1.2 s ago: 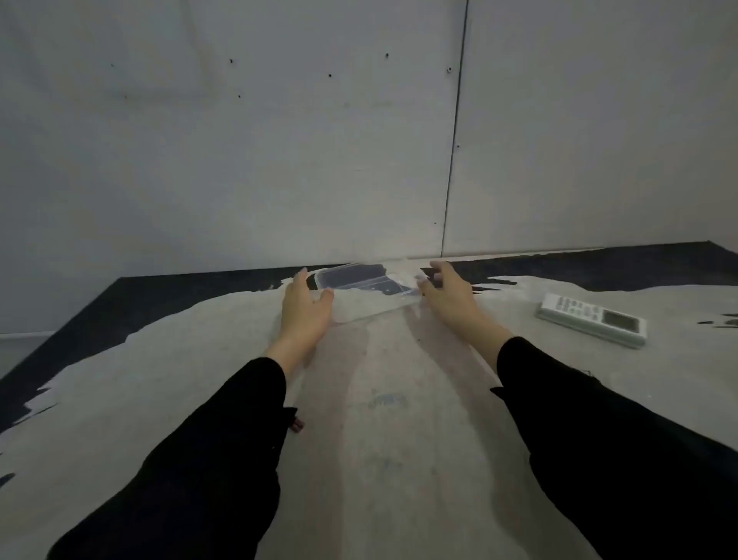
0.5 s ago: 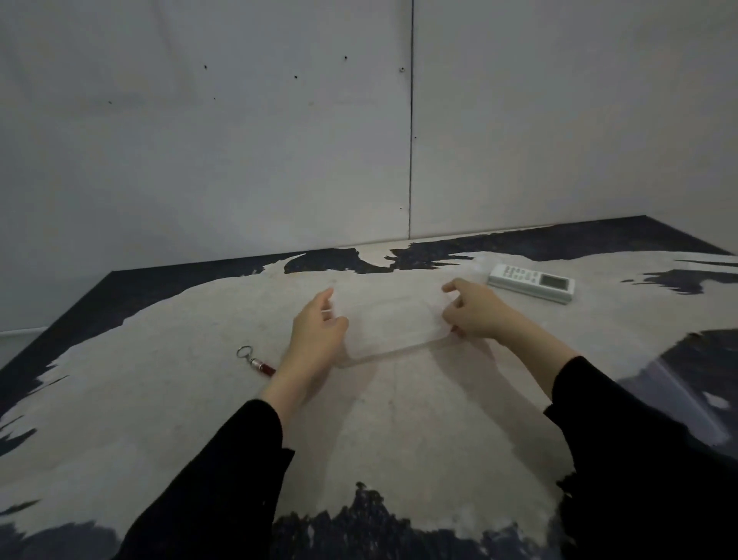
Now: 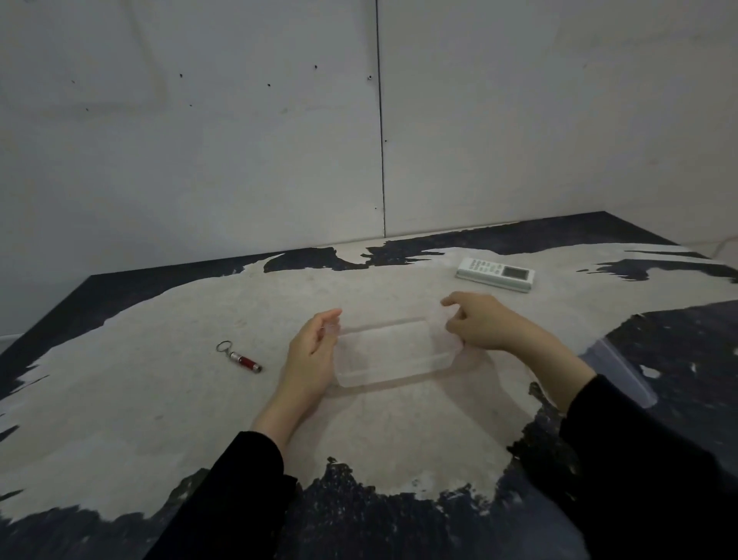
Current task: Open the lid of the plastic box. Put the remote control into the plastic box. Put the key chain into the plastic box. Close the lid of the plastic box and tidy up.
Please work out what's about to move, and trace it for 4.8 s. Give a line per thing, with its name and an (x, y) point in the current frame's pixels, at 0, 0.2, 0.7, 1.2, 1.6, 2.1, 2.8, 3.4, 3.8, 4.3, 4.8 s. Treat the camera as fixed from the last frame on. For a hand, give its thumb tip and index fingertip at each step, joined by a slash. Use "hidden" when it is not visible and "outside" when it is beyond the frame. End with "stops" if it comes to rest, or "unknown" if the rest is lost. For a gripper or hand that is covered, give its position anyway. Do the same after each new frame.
clear plastic lid: (590, 354) (590, 354) (590, 354) (590, 354) (590, 354) (590, 354) (590, 354) (590, 354) (590, 354) (537, 318) (386, 329)
white remote control: (495, 274) (489, 273) (468, 271) (385, 331) (375, 336) stops
red key chain: (241, 359) (241, 359) (241, 359) (241, 359) (241, 359) (257, 326) (360, 337) (377, 358) (372, 376) stops
left hand: (338, 323)/(347, 310) (333, 326)/(343, 309) (333, 326)/(343, 308) (329, 327)/(341, 306) (313, 324)/(320, 301) (258, 321)/(254, 341) (374, 342)/(367, 338) (364, 356)/(367, 355) (363, 338)/(368, 344) (344, 331)/(338, 312) (330, 320)/(334, 309)
right hand: (448, 319)/(442, 301) (482, 274)/(483, 260) (470, 286)/(481, 266) (395, 342)/(387, 311) (383, 328)/(379, 307) (401, 301)/(391, 296) (380, 342)/(377, 336) (402, 353)/(394, 356) (465, 309)/(487, 294) (503, 286)/(492, 288) (374, 277)/(357, 280)

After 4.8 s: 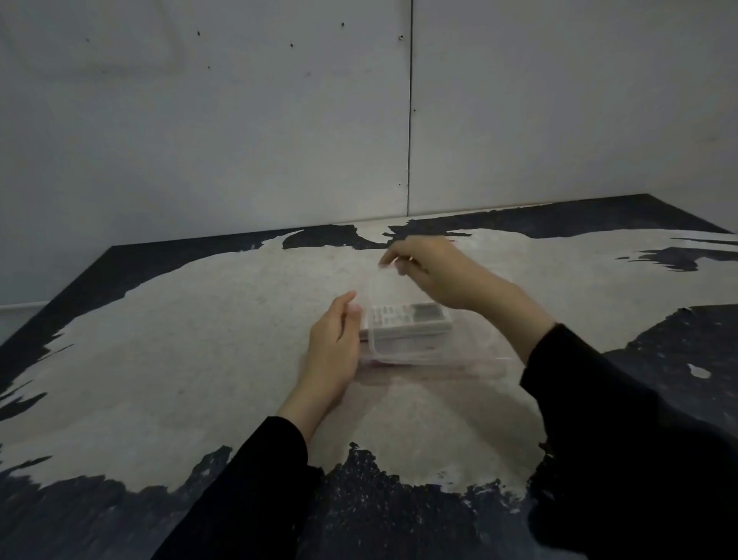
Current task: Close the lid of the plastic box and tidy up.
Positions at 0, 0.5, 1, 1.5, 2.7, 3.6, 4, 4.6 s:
clear plastic box: (411, 333) (411, 333) (411, 333) (411, 333) (411, 333) (411, 333) (422, 327) (579, 250)
clear plastic lid: (434, 319) (423, 315) (413, 315) (409, 314) (416, 315) (418, 316) (432, 314) (594, 227)
white remote control: (406, 320) (406, 320) (406, 320) (406, 320) (406, 320) (406, 320) (412, 310) (567, 244)
red key chain: (398, 359) (398, 359) (398, 359) (398, 359) (398, 359) (398, 359) (477, 316) (564, 269)
left hand: (354, 301)/(357, 289) (363, 308)/(356, 288) (353, 307)/(353, 287) (361, 294)/(359, 273) (396, 301)/(383, 284) (391, 302)/(392, 282) (364, 295)/(375, 285) (539, 236)/(527, 220)
right hand: (402, 257)/(384, 260) (483, 284)/(477, 268) (462, 292)/(455, 278) (440, 289)/(450, 284) (420, 308)/(434, 284) (402, 315)/(410, 289) (381, 358)/(378, 325) (579, 261)/(576, 237)

